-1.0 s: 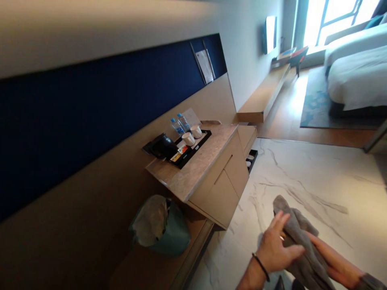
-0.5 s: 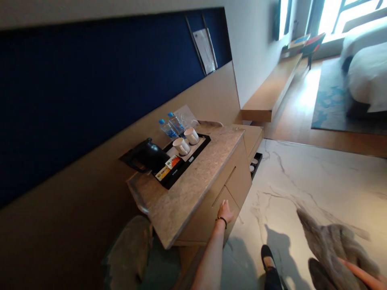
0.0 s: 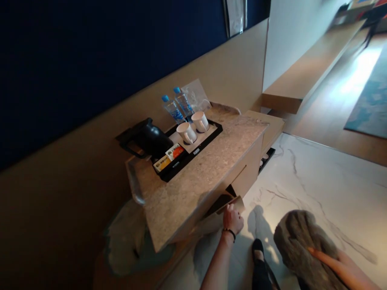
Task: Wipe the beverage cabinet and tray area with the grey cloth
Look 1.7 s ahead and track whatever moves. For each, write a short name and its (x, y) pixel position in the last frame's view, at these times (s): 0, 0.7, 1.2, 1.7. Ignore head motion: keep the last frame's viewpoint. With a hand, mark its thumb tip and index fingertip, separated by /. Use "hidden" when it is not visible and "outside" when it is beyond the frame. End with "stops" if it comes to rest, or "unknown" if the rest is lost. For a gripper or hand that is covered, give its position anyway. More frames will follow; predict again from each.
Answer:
grey cloth: (305, 250) (240, 245) (205, 243) (231, 248)
wooden cabinet door: (216, 218) (229, 260) (231, 265) (211, 237)
left hand: (239, 218)/(239, 216) (287, 277)/(251, 247) (208, 250)/(199, 240) (233, 271)/(229, 245)

